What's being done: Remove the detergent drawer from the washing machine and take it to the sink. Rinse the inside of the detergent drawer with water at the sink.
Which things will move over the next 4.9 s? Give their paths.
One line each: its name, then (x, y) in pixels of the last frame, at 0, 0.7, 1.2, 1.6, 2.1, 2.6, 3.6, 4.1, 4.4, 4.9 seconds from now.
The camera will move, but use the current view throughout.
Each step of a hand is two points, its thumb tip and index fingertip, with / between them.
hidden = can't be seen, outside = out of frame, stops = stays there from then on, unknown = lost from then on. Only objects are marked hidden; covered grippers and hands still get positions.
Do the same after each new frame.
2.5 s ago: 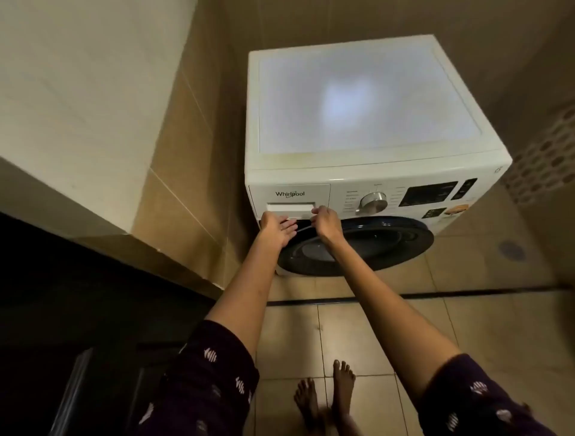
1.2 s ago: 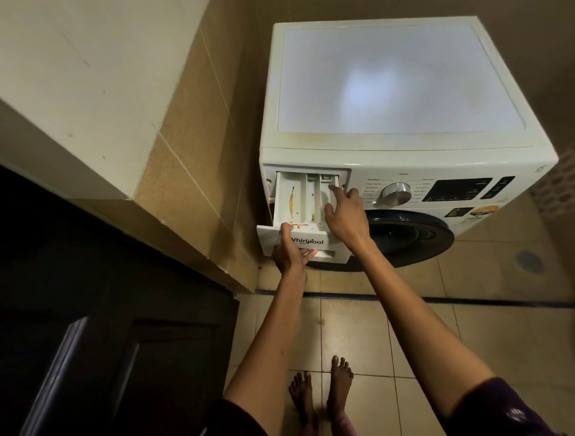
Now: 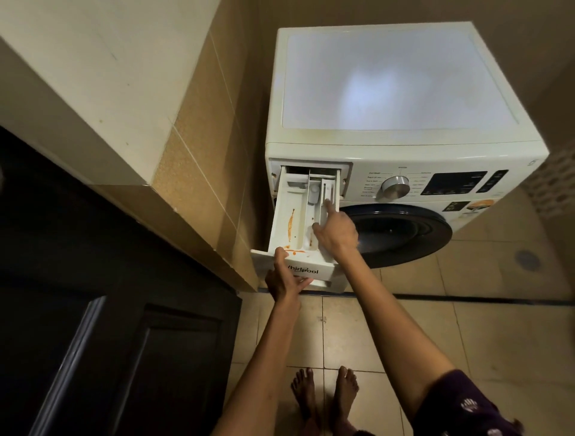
white detergent drawer: (303, 225) (369, 247) outside outside outside outside outside outside outside outside
left hand: (289, 253)/(292, 259) (304, 249)/(316, 262) outside outside outside outside outside outside outside outside
right hand: (316, 223)/(327, 199) (415, 227)/(446, 201) outside outside outside outside outside outside outside outside

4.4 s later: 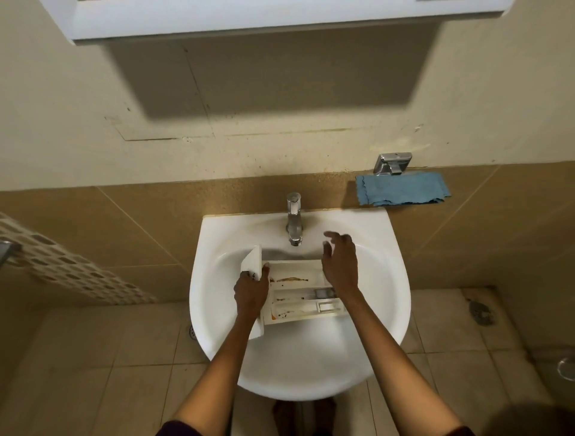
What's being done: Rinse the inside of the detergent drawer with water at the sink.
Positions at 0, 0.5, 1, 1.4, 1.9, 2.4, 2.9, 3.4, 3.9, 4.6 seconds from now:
white detergent drawer: (300, 291) (294, 289) (295, 286) (295, 286) (294, 286) (293, 284) (287, 283) stops
left hand: (267, 265)/(254, 274) (249, 272)/(252, 285) (244, 270)/(248, 285) (245, 270)/(250, 287) (243, 280)/(253, 294) (240, 280)/(253, 295) (234, 282)/(249, 297) (230, 285)/(249, 296) (226, 283)/(248, 292) (228, 286)/(243, 291)
right hand: (328, 242)/(325, 232) (287, 206)/(298, 209) (299, 217)/(300, 207) (299, 216)/(300, 205) (299, 215)/(299, 205) (300, 213)/(300, 207) (312, 215)/(307, 219) (298, 264)/(292, 258) (272, 277)/(279, 277) (274, 274)/(285, 275)

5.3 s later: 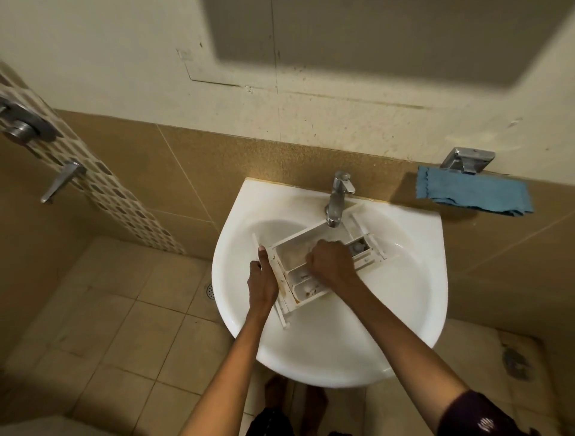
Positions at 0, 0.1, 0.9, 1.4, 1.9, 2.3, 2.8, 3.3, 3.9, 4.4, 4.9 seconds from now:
white detergent drawer: (316, 262) (316, 263) (319, 263) (319, 263) (320, 262) (320, 263) (324, 259) (335, 267) (330, 262) (332, 264) (331, 269)
left hand: (260, 248)/(272, 269) (260, 246)/(273, 271) (261, 247)/(271, 268) (262, 245)/(274, 268) (261, 245)/(274, 268) (260, 246)/(272, 252) (257, 248)/(264, 248) (275, 242)/(284, 252) (276, 250)/(279, 263) (280, 258)/(282, 266) (282, 263)/(283, 272)
right hand: (310, 248)/(318, 251) (315, 243)/(324, 246) (346, 180)/(351, 195) (342, 180)/(350, 194) (349, 224)/(339, 220) (332, 229)/(335, 230) (296, 265)/(295, 267) (312, 259)/(306, 259) (300, 266)/(298, 265) (311, 256)/(319, 264) (336, 247)/(346, 255)

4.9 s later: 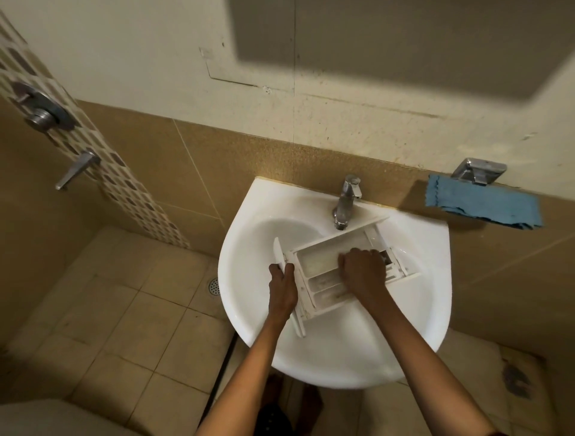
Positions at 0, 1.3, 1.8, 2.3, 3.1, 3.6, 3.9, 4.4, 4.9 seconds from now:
white detergent drawer: (336, 271) (322, 274) (313, 271) (309, 272) (321, 266) (324, 270) (334, 273) stops
left hand: (289, 262)/(289, 271) (274, 260)/(270, 269) (264, 259)/(264, 269) (268, 272)/(264, 281) (274, 266)/(276, 274) (275, 268)/(279, 276) (287, 254)/(287, 267) (298, 232)/(298, 257) (299, 237)/(294, 252)
right hand: (343, 250)/(351, 259) (329, 243)/(335, 253) (330, 238)/(339, 251) (323, 241)/(329, 256) (319, 245)/(328, 255) (345, 232)/(335, 233) (360, 239)/(353, 232) (346, 232)/(336, 227) (337, 240)/(330, 233)

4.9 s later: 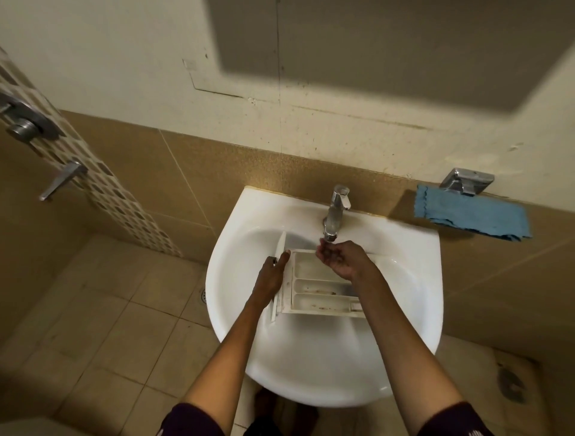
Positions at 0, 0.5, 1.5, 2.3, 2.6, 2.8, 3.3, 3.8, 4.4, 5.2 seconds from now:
right hand: (328, 252)/(320, 244) (303, 289)/(301, 291) (314, 290)/(314, 296) (327, 249)/(315, 244) (302, 259)/(295, 261) (297, 283)/(290, 289) (294, 282)/(300, 281) (292, 305)/(298, 295) (335, 247)/(328, 241) (317, 271)/(304, 270)

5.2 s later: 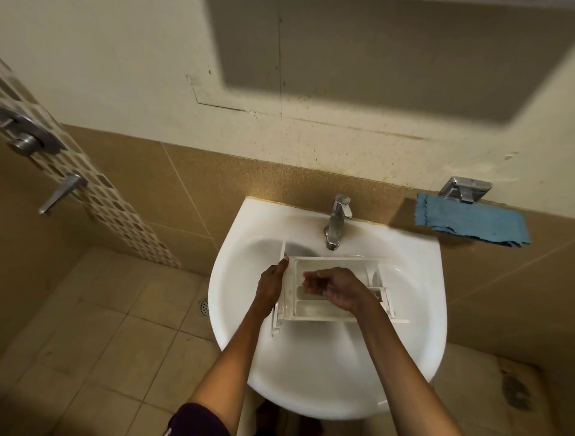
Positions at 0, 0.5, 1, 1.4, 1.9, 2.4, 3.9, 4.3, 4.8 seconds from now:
left hand: (286, 258)/(291, 269) (288, 259)/(290, 270) (288, 258)/(293, 272) (286, 258)/(291, 268) (282, 257)/(289, 269) (289, 259)/(287, 257) (280, 251)/(293, 261) (288, 255)/(293, 271) (299, 258)/(300, 272)
right hand: (320, 280)/(307, 280) (319, 307)/(322, 315) (320, 310)/(322, 312) (303, 311)/(304, 318) (318, 300)/(321, 302) (353, 224)/(346, 231) (302, 269)/(292, 274) (280, 316)/(290, 280) (289, 305)/(299, 289)

